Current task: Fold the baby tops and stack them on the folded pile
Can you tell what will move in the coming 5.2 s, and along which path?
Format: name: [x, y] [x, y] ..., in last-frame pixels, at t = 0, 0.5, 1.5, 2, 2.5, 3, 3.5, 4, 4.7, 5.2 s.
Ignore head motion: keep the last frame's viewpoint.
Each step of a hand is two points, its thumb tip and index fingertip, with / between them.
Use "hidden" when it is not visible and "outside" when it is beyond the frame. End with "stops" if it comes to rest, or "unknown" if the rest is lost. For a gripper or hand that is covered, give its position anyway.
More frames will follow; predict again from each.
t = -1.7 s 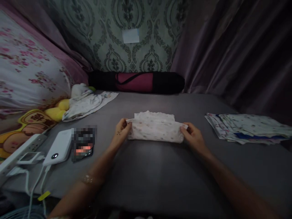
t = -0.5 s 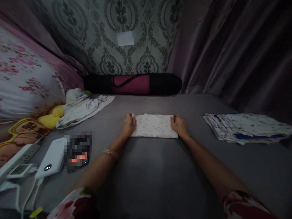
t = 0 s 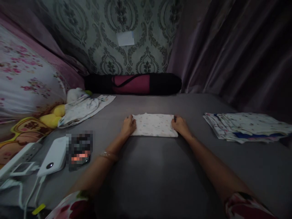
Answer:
left hand: [134, 120]/[133, 118] [150, 121]/[150, 114] [148, 123]/[147, 118] [151, 124]/[150, 118] [148, 122]/[144, 116] [144, 120]/[139, 116] [142, 120]/[136, 116] [145, 121]/[139, 115] [151, 125]/[146, 119] [141, 121]/[142, 119]
right hand: [174, 120]/[174, 118] [152, 121]/[151, 114] [150, 124]/[149, 117] [153, 124]/[153, 117] [156, 123]/[158, 115] [161, 121]/[164, 115] [165, 120]/[168, 115] [163, 119]/[166, 113] [155, 124]/[157, 116] [148, 125]/[150, 118]

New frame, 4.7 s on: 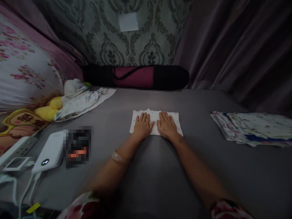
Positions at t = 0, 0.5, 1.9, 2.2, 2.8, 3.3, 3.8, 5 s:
left hand: [154, 122]/[149, 115] [143, 117]/[144, 115] [87, 151]/[81, 149] [107, 144]/[103, 140] [142, 123]/[145, 119] [154, 117]/[153, 112] [152, 118]/[148, 112] [141, 114]/[141, 112]
right hand: [158, 121]/[160, 113] [151, 122]/[153, 115] [137, 128]/[137, 118] [136, 122]/[138, 113] [145, 118]/[146, 111] [155, 119]/[155, 112] [157, 119]/[159, 112] [173, 114]/[171, 114]

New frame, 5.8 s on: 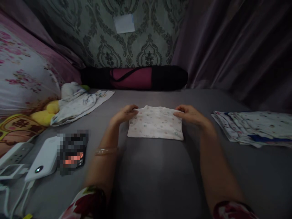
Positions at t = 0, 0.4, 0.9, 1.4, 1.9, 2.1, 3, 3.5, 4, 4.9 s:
white baby top with pastel print: [156, 122] [157, 109] [158, 117] [157, 123] stops
left hand: [138, 112]/[139, 111] [135, 101]/[136, 101] [137, 120]/[141, 120] [143, 115]/[146, 110] [153, 120]/[152, 113] [154, 121]/[152, 114] [152, 118]/[149, 112] [149, 117]/[144, 111] [144, 115]/[143, 112] [132, 107]/[136, 109]
right hand: [175, 113]/[174, 113] [180, 103]/[178, 101] [180, 122]/[177, 122] [169, 118]/[166, 113] [156, 121]/[155, 113] [155, 122]/[155, 114] [161, 118]/[162, 111] [164, 117]/[166, 111] [163, 117]/[165, 111] [146, 120]/[150, 112]

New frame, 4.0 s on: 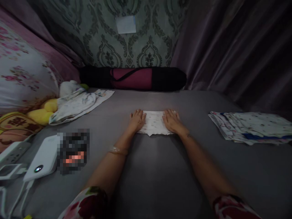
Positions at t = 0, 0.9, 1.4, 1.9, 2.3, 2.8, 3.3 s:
left hand: [145, 114]/[143, 111] [133, 106]/[137, 108] [133, 106]/[136, 108] [142, 109]/[143, 107] [153, 118]/[151, 112] [151, 117]/[147, 111] [148, 117]/[142, 111]
right hand: [163, 116]/[164, 110] [147, 119]/[150, 112] [139, 120]/[142, 112] [146, 116]/[145, 110] [155, 120]/[153, 113] [161, 119]/[161, 112] [166, 117]/[168, 111]

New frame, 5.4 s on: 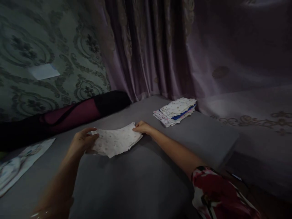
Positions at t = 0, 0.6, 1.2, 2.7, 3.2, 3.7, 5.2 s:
white baby top with pastel print: [115, 141] [167, 105] [179, 98] hidden [174, 107] stops
left hand: [101, 132]/[100, 129] [151, 102]/[151, 100] [169, 104]/[168, 102] [130, 142]/[131, 141] [126, 143]/[128, 142] [122, 141]/[125, 138] unknown
right hand: [134, 131]/[135, 131] [181, 96]/[179, 95] [190, 88]/[188, 86] unknown

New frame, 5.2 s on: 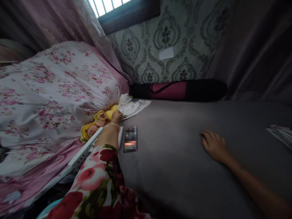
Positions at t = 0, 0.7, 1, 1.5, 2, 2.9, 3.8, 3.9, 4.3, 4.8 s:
white baby top with blue trim and ties: hidden [134, 100] [145, 99] [170, 101] [176, 123] [247, 135] [220, 97] [222, 103] [213, 108] [217, 104]
right hand: [203, 138]/[201, 133] [203, 138]/[201, 133] [204, 138]/[200, 133] [198, 124]/[195, 119] [185, 103]/[186, 105] [285, 83]/[279, 94] [261, 84]/[248, 88] [258, 84]/[247, 89] [247, 88]/[240, 92] [245, 93]/[239, 97]

